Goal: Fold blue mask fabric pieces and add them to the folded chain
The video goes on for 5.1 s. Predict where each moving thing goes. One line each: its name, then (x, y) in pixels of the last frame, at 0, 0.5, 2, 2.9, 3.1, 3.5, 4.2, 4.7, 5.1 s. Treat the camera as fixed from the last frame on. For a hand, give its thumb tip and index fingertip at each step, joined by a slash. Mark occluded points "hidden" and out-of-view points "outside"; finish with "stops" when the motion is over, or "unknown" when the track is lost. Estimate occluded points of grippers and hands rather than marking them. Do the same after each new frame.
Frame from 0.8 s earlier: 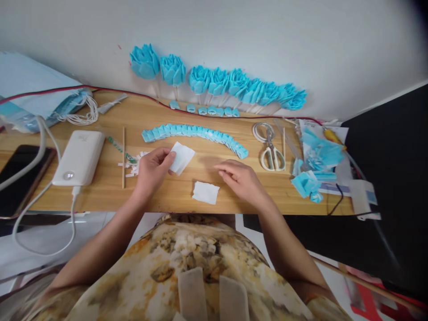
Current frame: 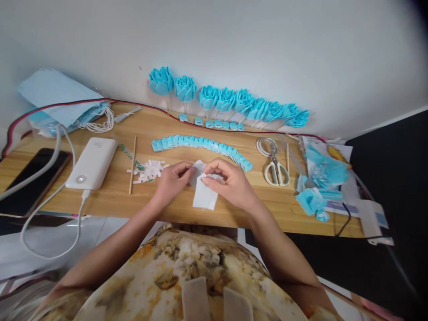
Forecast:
white and blue mask fabric piece: (197, 171) (203, 174) (204, 178) (201, 184) (204, 190) (242, 142) stops
blue and white mask fabric piece: (206, 193) (204, 179) (203, 182) (201, 185) (204, 191) (242, 142) stops
thin wooden stick: (133, 165) (133, 165) (133, 165) (133, 165) (133, 165) (133, 165) (133, 165) (133, 162) (121, 142)
left hand: (197, 169)/(197, 174) (203, 173)/(202, 177) (199, 174)/(201, 177) (192, 177)/(193, 178) (196, 181)/(196, 181) (196, 184)/(198, 182) (171, 178)/(177, 178) (135, 173)/(127, 182) (119, 167)/(115, 171)
right hand: (204, 179)/(205, 176) (205, 169)/(203, 160) (211, 173)/(213, 147) (214, 178)/(211, 179) (219, 184)/(217, 185) (255, 141)/(252, 141) (212, 159)/(204, 154) (198, 180)/(190, 179) (198, 179)/(191, 179)

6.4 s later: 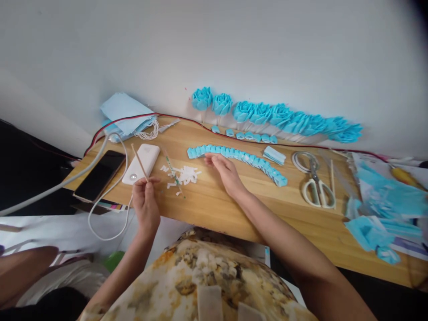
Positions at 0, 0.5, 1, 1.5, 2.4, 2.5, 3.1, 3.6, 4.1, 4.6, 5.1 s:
thin wooden stick: (140, 164) (147, 147) (158, 150) (157, 153) (247, 197) (247, 199) (290, 194) (281, 201) stops
left hand: (150, 181)/(152, 181) (157, 169)/(157, 168) (162, 172)/(161, 171) (162, 178)/(160, 178) (232, 197)/(232, 196) (233, 198)/(232, 196) (268, 195)/(271, 191) (289, 206)/(295, 207) (287, 213)/(293, 214) (289, 215)/(294, 218) (297, 191)/(290, 185)
right hand: (210, 157)/(203, 157) (196, 153)/(187, 154) (206, 163)/(195, 162) (196, 182)/(189, 169) (331, 208)/(319, 193) (340, 195)/(326, 180) (339, 166)/(328, 161) (315, 158)/(305, 158) (315, 156)/(308, 160) (328, 152)/(321, 155) (310, 181)/(300, 182)

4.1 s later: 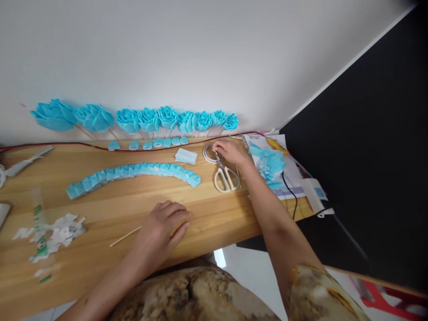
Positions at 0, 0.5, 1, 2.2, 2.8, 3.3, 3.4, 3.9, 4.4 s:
small piece of white tape: hidden hidden (187, 186) (191, 198) (212, 191) (199, 184) (196, 183) (197, 183) hidden
left hand: (187, 220)/(193, 219) (189, 222)/(195, 222) (185, 196)/(185, 190) (186, 201)/(187, 203) (185, 195)/(192, 193) (182, 192)/(188, 189) (182, 192)/(188, 189) (185, 191)/(188, 190) (187, 189)/(191, 189)
right hand: (215, 147)/(213, 151) (219, 142)/(218, 145) (190, 184)/(186, 187) (207, 194)/(203, 194) (214, 192)/(214, 196) (203, 182)/(202, 186) (200, 182)/(200, 185) stops

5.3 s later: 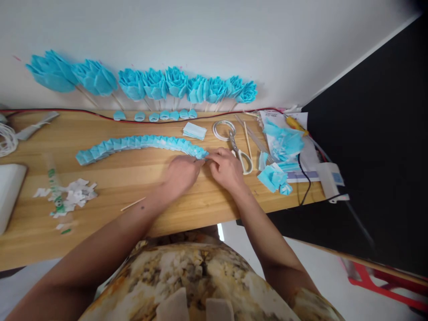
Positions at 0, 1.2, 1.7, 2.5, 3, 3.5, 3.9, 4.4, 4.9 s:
left hand: (198, 166)/(200, 165) (193, 165)/(194, 166) (192, 165)/(197, 164) (198, 150)/(199, 152) (197, 151)/(197, 154) stops
right hand: (214, 161)/(205, 158) (213, 160)/(203, 158) (212, 158)/(202, 156) (205, 155)/(203, 152) (203, 157)/(202, 153) (203, 158)/(201, 153) (202, 158)/(202, 152) (202, 158)/(202, 153) (204, 155)/(201, 151)

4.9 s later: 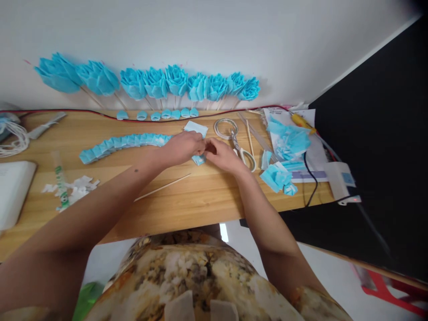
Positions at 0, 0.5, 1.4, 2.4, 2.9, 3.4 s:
thin wooden stick: (163, 187) (163, 187) (163, 187) (159, 195) (157, 198) (181, 175)
left hand: (199, 151)/(198, 155) (191, 172)/(192, 174) (172, 220)/(176, 218) (86, 190)/(96, 189) (90, 174)/(103, 170) (95, 170)/(105, 170)
right hand: (204, 153)/(202, 149) (210, 148)/(201, 142) (197, 142)/(188, 137) (164, 189)/(165, 190) (161, 190)/(163, 194) (190, 183)/(188, 180)

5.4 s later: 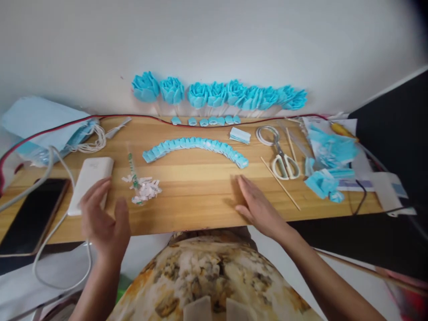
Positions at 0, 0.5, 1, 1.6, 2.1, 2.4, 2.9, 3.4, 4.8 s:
left hand: (124, 200)/(110, 177) (199, 231)/(207, 209) (131, 214)/(146, 183) (147, 138)/(150, 136) (220, 178)/(223, 175) (227, 172)/(232, 167) (227, 172)/(233, 168) (228, 172)/(233, 170) (195, 136)/(193, 139)
right hand: (233, 204)/(236, 176) (145, 201)/(139, 177) (156, 229)/(126, 211) (217, 134)/(209, 132) (252, 139)/(246, 140) (265, 153)/(252, 150) (256, 159)/(245, 159) (256, 158)/(243, 152) (226, 142)/(225, 144)

